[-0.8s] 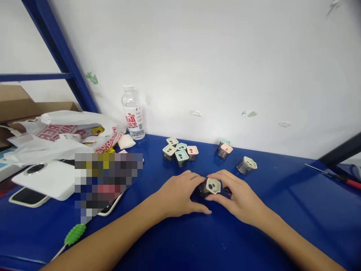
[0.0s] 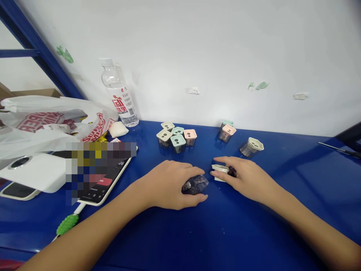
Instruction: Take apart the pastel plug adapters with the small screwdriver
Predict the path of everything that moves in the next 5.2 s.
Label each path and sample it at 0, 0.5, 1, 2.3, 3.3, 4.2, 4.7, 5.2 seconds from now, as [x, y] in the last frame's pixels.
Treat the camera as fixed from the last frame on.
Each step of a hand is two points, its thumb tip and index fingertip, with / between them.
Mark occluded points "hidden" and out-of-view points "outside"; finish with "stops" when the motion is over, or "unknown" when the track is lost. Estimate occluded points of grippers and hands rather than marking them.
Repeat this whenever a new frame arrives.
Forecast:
cream two-hole cover: [221, 172] [220, 168] [220, 168] [206, 172] [195, 173] [197, 174] [198, 178] [210, 182]
dark translucent casing: [196, 184] [186, 165] [188, 165] hidden hidden hidden hidden [188, 162]
clear plastic insert: hidden [204, 181] [217, 173] [233, 158] [207, 188] [208, 189] [209, 193] hidden
small screwdriver with red and purple handle: hidden hidden hidden [260, 163] [238, 191] [236, 193] [235, 195] [234, 186]
left hand: [205, 198]/[206, 176] [192, 172]/[192, 161] [193, 176]/[198, 158] [208, 179]/[203, 180] [205, 164]/[199, 171] [209, 169]/[201, 174] [210, 176]/[202, 179] [228, 198]/[214, 178]
right hand: [214, 171]/[213, 160] [212, 188]/[204, 171] [219, 179]/[212, 169] [237, 155]/[220, 150] [206, 187]/[209, 205] [207, 188]/[220, 209] [208, 192]/[226, 211] [208, 184]/[220, 196]

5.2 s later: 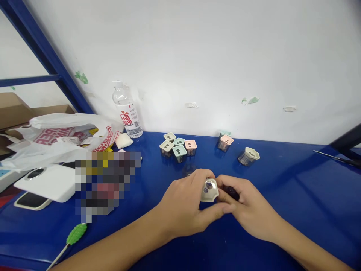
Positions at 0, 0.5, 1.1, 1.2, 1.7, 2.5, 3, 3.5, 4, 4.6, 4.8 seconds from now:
cream two-hole cover: [209, 190] [207, 184] [210, 183] [210, 182] [209, 185] [187, 172] [182, 191] [185, 191] [188, 191] hidden hidden
clear plastic insert: hidden hidden [217, 189] [216, 190] [215, 191] [190, 175] hidden hidden hidden hidden hidden
small screwdriver with red and purple handle: [231, 193] [232, 194] [235, 194] [235, 195] [235, 197] [243, 180] [227, 191] [227, 190] [230, 195] [233, 202] [235, 202]
left hand: [226, 204]/[214, 186] [210, 187]/[215, 174] [213, 181]/[220, 172] [212, 181]/[220, 172] [211, 181]/[220, 175] [192, 154]/[192, 169] [190, 200]/[189, 198] [193, 200]/[196, 199] [195, 197]/[195, 199] [194, 198]/[194, 196] [194, 197]/[194, 195]
right hand: [208, 192]/[219, 203] [210, 188]/[220, 204] [212, 187]/[225, 208] [212, 188]/[224, 209] [210, 189]/[228, 210] [243, 159]/[228, 167] [228, 176]/[220, 194] [230, 176]/[223, 195] [251, 160]/[249, 191] [223, 177]/[226, 196] [222, 176]/[233, 201]

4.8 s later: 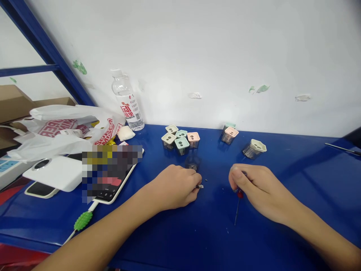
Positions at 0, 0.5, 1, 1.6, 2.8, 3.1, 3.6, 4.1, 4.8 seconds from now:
cream two-hole cover: hidden hidden hidden [192, 173] [196, 182] hidden hidden hidden [203, 181]
small screwdriver with red and purple handle: [240, 194] [242, 193] [242, 193] [231, 184] [237, 180] [235, 184] [235, 185] [234, 190] [237, 183]
small metal blade: [201, 186] [201, 186] [204, 184] [209, 181] [215, 183] [214, 191] [213, 193] [213, 193] [213, 182]
left hand: [197, 188]/[196, 187] [197, 189]/[196, 187] [194, 186]/[196, 189] [210, 179]/[208, 183] [212, 188]/[211, 177] [213, 194]/[209, 189] [211, 195]/[204, 193] [215, 198]/[208, 194] [213, 189]/[211, 179]
right hand: [227, 168]/[237, 193] [228, 167]/[237, 192] [229, 165]/[235, 190] [209, 182]/[210, 189] [217, 178]/[210, 165] [216, 183]/[208, 168] [214, 190]/[210, 184] [212, 194]/[217, 205] [216, 178]/[219, 192]

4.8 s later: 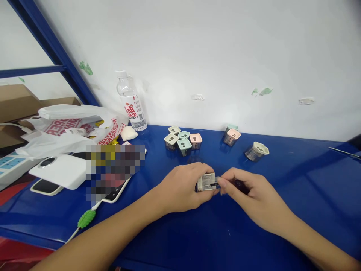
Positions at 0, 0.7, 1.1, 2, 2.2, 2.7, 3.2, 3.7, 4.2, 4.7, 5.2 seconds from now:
cream two-hole cover: [205, 182] [199, 177] [192, 181] [192, 183] hidden hidden hidden [200, 186] [200, 191] [203, 194] [202, 194]
clear plastic insert: [211, 182] [204, 177] [195, 183] hidden hidden hidden hidden [200, 191] [201, 195] stops
small screwdriver with red and purple handle: [239, 185] [240, 173] [232, 171] [235, 170] [235, 170] [237, 169] [240, 171] [238, 181] [232, 192] [231, 190] [229, 192]
left hand: [215, 191]/[214, 180] [213, 185]/[207, 173] [196, 190]/[200, 182] [204, 189]/[206, 180] [206, 188]/[208, 183] [207, 186]/[210, 184] [209, 183]/[212, 181] [203, 195]/[213, 178] [203, 199]/[214, 180] [207, 203]/[216, 182] [206, 202]/[216, 180]
right hand: [219, 180]/[222, 193] [227, 167]/[219, 161] [236, 165]/[231, 165] [246, 161]/[238, 163] [247, 160]/[240, 161] [249, 159]/[242, 161] [250, 165]/[247, 165] [247, 182]/[244, 174] [237, 201]/[242, 174] [242, 195]/[237, 166] [238, 193]/[246, 152]

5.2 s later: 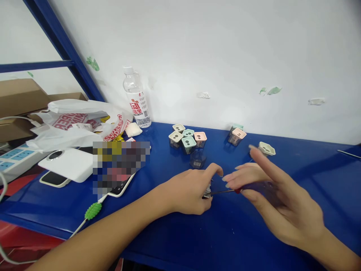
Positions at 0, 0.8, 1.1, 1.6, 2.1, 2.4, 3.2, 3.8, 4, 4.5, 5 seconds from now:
cream two-hole cover: [207, 191] [205, 189] [194, 182] [197, 186] [199, 187] [197, 170] [209, 186] [212, 192] [212, 192] [212, 192] [201, 175]
clear plastic insert: [208, 194] [206, 192] hidden hidden hidden hidden [214, 188] [214, 195] [214, 196] [214, 195] [204, 177]
small screwdriver with red and purple handle: [237, 190] [235, 189] [239, 179] [234, 179] [238, 178] [251, 173] [239, 186] [234, 190] [234, 190] [234, 190] [246, 171]
small metal blade: hidden hidden [205, 188] [210, 184] [214, 179] [217, 176] [220, 184] [214, 190] [214, 190] [213, 190] [202, 173]
left hand: [211, 200]/[221, 178] [209, 197]/[219, 176] [198, 190]/[201, 185] [202, 191]/[203, 188] [203, 189]/[204, 191] [218, 176]/[221, 174] [209, 195]/[229, 154] [211, 200]/[232, 159] [212, 200]/[232, 159] [212, 200]/[232, 157] [209, 183]/[213, 173]
right hand: [246, 191]/[258, 150] [243, 192]/[235, 169] [246, 178]/[238, 160] [239, 178]/[229, 161] [245, 173]/[236, 156] [240, 162]/[230, 161] [221, 183]/[225, 196] [214, 187]/[227, 203] [214, 186]/[228, 203] [215, 187]/[222, 201] [247, 156]/[238, 166]

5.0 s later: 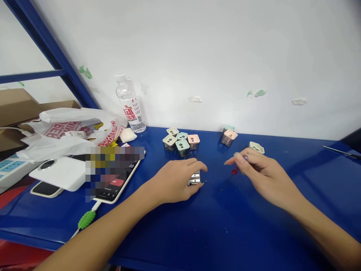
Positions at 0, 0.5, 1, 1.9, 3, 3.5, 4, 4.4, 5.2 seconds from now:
cream two-hole cover: [194, 178] [194, 182] [192, 181] [194, 183] [198, 190] [201, 193] [201, 194] [200, 194] [200, 184]
clear plastic insert: [197, 179] [196, 183] hidden hidden [200, 193] [202, 195] [203, 195] [202, 195] [206, 184]
small screwdriver with red and purple handle: [235, 171] [226, 170] [233, 168] [231, 172] [227, 184] [226, 188] [222, 181] [221, 181] [234, 176]
left hand: [202, 184]/[206, 175] [202, 189]/[202, 184] [208, 187]/[203, 181] [203, 184]/[205, 185] [206, 202]/[211, 179] [212, 207]/[214, 181] [212, 208]/[215, 180] [212, 209]/[215, 180] [210, 201]/[212, 177]
right hand: [234, 157]/[228, 166] [229, 164]/[222, 170] [243, 160]/[230, 166] [238, 169]/[228, 168] [226, 188]/[228, 182] [225, 196]/[221, 177] [236, 181]/[227, 156] [236, 180]/[228, 154] [241, 178]/[247, 160]

